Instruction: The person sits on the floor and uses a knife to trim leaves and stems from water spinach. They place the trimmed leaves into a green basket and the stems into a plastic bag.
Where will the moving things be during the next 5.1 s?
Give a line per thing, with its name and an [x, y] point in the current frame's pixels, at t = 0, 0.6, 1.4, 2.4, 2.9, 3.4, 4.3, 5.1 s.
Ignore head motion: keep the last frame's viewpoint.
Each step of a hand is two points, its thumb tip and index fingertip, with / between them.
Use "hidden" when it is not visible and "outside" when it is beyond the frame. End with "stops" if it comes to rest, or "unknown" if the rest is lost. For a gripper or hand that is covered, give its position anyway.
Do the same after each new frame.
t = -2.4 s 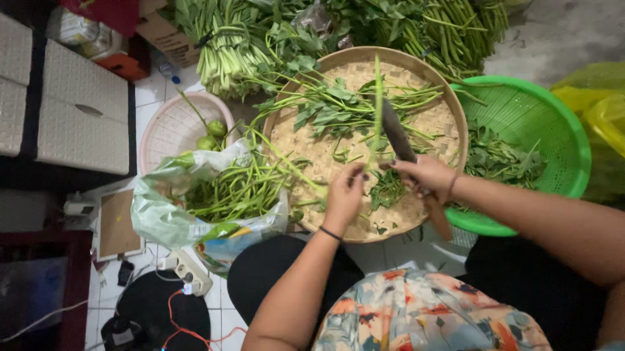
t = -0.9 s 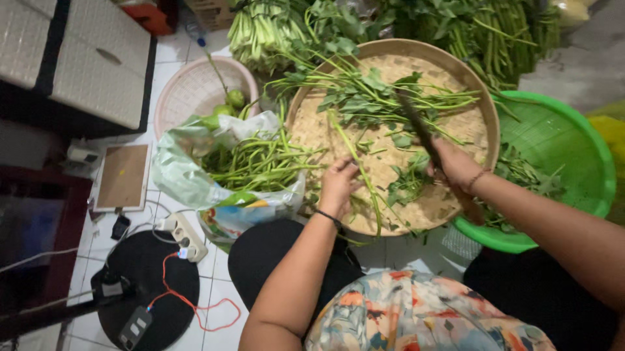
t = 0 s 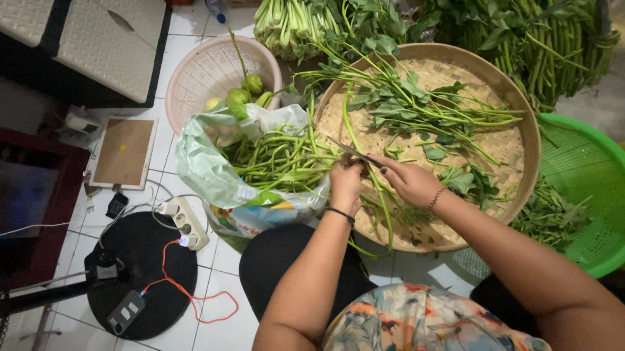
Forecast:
knife with wooden handle: [369, 161] [355, 153] [347, 141] [529, 146] [477, 170] [464, 175] [448, 180] [457, 172]
long water spinach stem: [367, 168] [365, 166] [363, 171] [433, 166] [436, 160] [453, 174] [380, 181] [370, 152]
left hand: [361, 163]/[362, 152] [358, 160]/[356, 147] [350, 156]/[345, 145] [421, 143]/[424, 135] [426, 145]/[424, 133] [440, 157]/[438, 143] [380, 159]/[384, 151] [381, 146]/[373, 143]
right hand: [386, 173]/[372, 156] [371, 164]/[359, 143] [363, 158]/[353, 141] [526, 167]/[510, 185] [486, 167]/[465, 176] [475, 171]/[459, 177] [456, 190]/[451, 172] [468, 183]/[464, 171]

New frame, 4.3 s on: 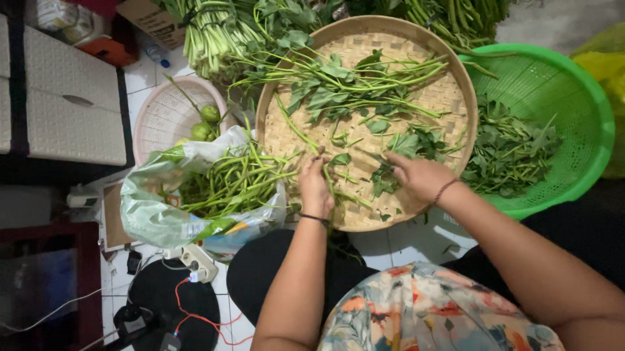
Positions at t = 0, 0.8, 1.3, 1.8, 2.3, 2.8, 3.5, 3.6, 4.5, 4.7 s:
knife with wooden handle: [387, 162] [391, 152] [402, 148] [418, 146] [411, 165] [409, 155] [409, 165] [408, 163] [415, 147] [417, 139]
long water spinach stem: [328, 180] [319, 152] [309, 152] [397, 175] [403, 177] [411, 182] [407, 187] [406, 183] [417, 184] [423, 194]
left hand: [321, 160]/[324, 150] [327, 143]/[320, 142] [310, 140]/[309, 137] [390, 148]/[395, 138] [394, 157]/[393, 141] [401, 165]/[404, 157] [379, 149]/[382, 137] [380, 150]/[383, 139] [409, 169]/[412, 160] [415, 179]/[419, 156]
right hand: [396, 170]/[389, 152] [402, 161]/[399, 147] [395, 152]/[377, 140] [444, 167]/[433, 139] [417, 180]/[414, 149] [416, 167]/[413, 133] [419, 179]/[413, 148] [419, 179]/[413, 146] [424, 164]/[421, 131] [428, 157]/[423, 126]

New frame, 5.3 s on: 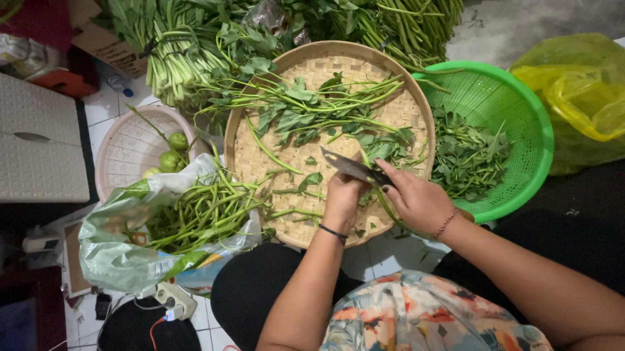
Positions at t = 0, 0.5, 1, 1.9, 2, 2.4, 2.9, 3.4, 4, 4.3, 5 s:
long water spinach stem: [382, 199] [390, 206] [385, 206] [393, 201] [393, 202] [383, 199] [391, 209] [393, 211] [386, 206] [389, 203] [387, 201]
left hand: [367, 179]/[363, 157] [376, 184]/[378, 177] [366, 181]/[363, 159] [382, 186]/[382, 174] [384, 187]/[385, 176] [367, 179]/[360, 159] [369, 180]/[365, 160] [383, 192]/[385, 181] [355, 176]/[355, 159] [368, 185]/[368, 171] [355, 176]/[352, 158]
right hand: [388, 191]/[380, 160] [389, 186]/[378, 159] [391, 188]/[381, 160] [392, 184]/[383, 153] [393, 183]/[383, 151] [394, 180]/[385, 150] [388, 191]/[377, 162] [389, 181]/[383, 159] [387, 197]/[377, 167] [389, 191]/[380, 161] [393, 197]/[381, 167]

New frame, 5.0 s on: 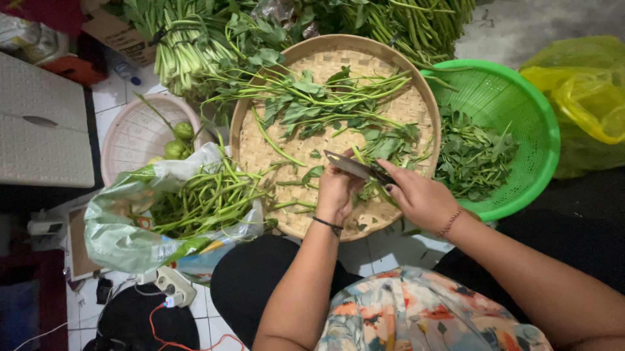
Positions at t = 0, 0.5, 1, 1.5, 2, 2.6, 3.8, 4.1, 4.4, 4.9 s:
knife with wooden handle: [378, 175] [377, 172] [380, 163] [377, 174] [376, 167] [374, 177] [376, 168] [373, 174] [375, 168] [376, 180]
long water spinach stem: [386, 195] [389, 202] [388, 202] [383, 199] [387, 202] [381, 203] [378, 203] stops
left hand: [355, 169]/[352, 152] [364, 175]/[361, 154] [378, 184]/[378, 164] [357, 171]/[350, 148] [369, 178]/[370, 166] [348, 166]/[346, 151] [357, 172]/[355, 152] [354, 169]/[349, 149] [367, 178]/[367, 162] [348, 167]/[352, 153]
right hand: [392, 190]/[381, 160] [388, 184]/[377, 153] [390, 177]/[381, 146] [388, 187]/[379, 156] [387, 180]/[379, 149] [390, 191]/[379, 159] [388, 181]/[380, 150] [388, 188]/[378, 156] [387, 182]/[379, 151] [390, 193]/[378, 161]

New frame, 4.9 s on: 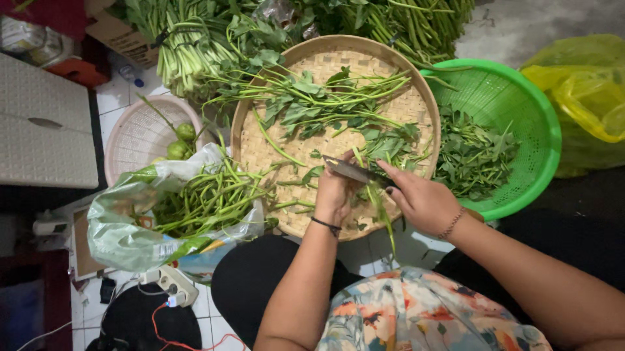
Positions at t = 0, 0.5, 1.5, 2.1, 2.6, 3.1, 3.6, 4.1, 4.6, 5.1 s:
knife with wooden handle: [377, 178] [377, 173] [375, 162] [391, 161] [393, 170] [382, 175] [374, 179] [374, 171] [381, 166] [375, 175]
long water spinach stem: [379, 206] [377, 200] [381, 205] [363, 183] [369, 190] [372, 180] [377, 200] [377, 198] [374, 194] [373, 193]
left hand: [350, 166]/[353, 152] [363, 179]/[363, 158] [377, 187]/[379, 169] [353, 168]/[347, 155] [355, 171]/[348, 160] [365, 172]/[362, 162] [350, 168]/[348, 154] [367, 174]/[368, 163] [364, 173]/[361, 159] [354, 173]/[355, 159]
right hand: [391, 192]/[379, 159] [390, 185]/[382, 154] [391, 177]/[380, 148] [408, 175]/[394, 154] [391, 160]/[387, 173] [384, 166]/[378, 173] [386, 193]/[375, 164] [387, 186]/[378, 158] [390, 175]/[380, 150] [390, 190]/[379, 161]

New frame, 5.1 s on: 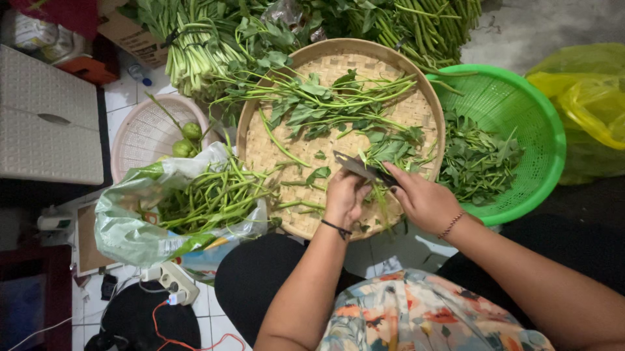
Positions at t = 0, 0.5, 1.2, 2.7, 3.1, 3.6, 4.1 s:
knife with wooden handle: [383, 176] [385, 163] [384, 178] [384, 174] [384, 174] [382, 177] [383, 161]
long water spinach stem: [379, 195] [391, 193] [381, 195] [387, 193] [384, 196] [381, 194] [391, 198]
left hand: [361, 174]/[362, 160] [383, 187]/[385, 172] [367, 174]/[366, 158] [376, 179]/[377, 165] [367, 175]/[364, 156] [372, 178]/[371, 157] [383, 188]/[383, 171]
right hand: [397, 192]/[387, 163] [398, 177]/[389, 149] [395, 192]/[389, 159] [398, 189]/[391, 157] [397, 188]/[388, 155] [396, 192]/[385, 161] [394, 173]/[384, 151]

